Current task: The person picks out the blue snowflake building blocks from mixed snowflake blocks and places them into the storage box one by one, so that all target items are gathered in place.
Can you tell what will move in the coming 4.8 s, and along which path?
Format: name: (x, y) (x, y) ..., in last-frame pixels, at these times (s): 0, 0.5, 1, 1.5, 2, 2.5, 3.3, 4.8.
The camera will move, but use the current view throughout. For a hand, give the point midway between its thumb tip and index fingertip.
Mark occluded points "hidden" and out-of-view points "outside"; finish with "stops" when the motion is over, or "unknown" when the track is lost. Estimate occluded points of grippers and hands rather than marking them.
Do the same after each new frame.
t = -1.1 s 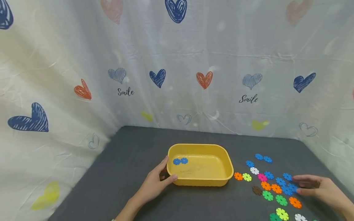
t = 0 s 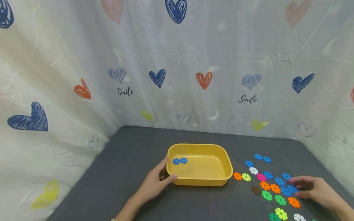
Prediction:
blue snowflake block: (292, 189) (293, 189) (293, 189) (293, 189) (293, 190) (294, 187) (291, 182) (275, 179)
right hand: (290, 189) (290, 188) (290, 190) (290, 190) (290, 190) (290, 188) (288, 183) (270, 179)

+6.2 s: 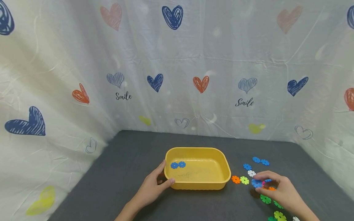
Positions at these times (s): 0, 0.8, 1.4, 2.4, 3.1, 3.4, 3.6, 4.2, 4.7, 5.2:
blue snowflake block: (257, 183) (251, 173) (233, 167) (206, 164) (197, 164) (194, 163) (192, 163) (191, 163) stops
right hand: (254, 184) (247, 173) (229, 168) (203, 166) (193, 166) (191, 164) (190, 164) stops

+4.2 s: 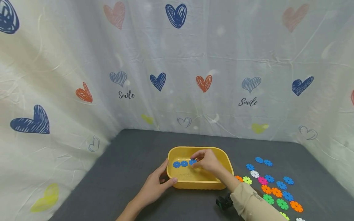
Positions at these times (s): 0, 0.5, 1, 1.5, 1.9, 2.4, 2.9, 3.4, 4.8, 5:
right hand: (190, 163) (191, 166) (190, 165) (191, 164) (191, 164) (191, 164) (191, 164) (192, 160) (282, 167) (284, 172)

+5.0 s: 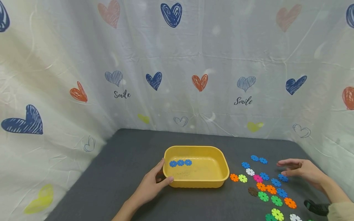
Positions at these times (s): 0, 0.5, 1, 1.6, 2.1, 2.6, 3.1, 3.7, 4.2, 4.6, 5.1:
right hand: (279, 169) (282, 177) (282, 177) (282, 177) (282, 178) (282, 177) (282, 177) (282, 177) (282, 177) (281, 176) (283, 174)

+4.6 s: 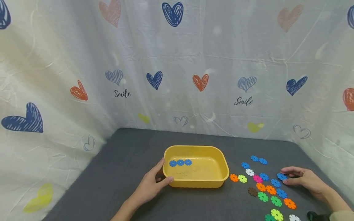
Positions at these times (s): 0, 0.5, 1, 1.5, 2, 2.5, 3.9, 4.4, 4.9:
blue snowflake block: (282, 177) (283, 174) (283, 173) (277, 170) (271, 170) (268, 170) (249, 170) (242, 170) (235, 171)
right hand: (281, 177) (283, 174) (281, 172) (275, 170) (271, 169) (267, 170) (249, 170) (242, 171) (234, 171)

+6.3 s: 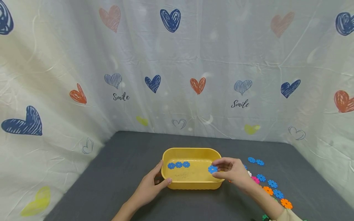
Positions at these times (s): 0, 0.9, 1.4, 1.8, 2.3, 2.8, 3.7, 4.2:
blue snowflake block: (213, 169) (198, 163) (195, 164) stops
right hand: (212, 170) (196, 164) (193, 165) stops

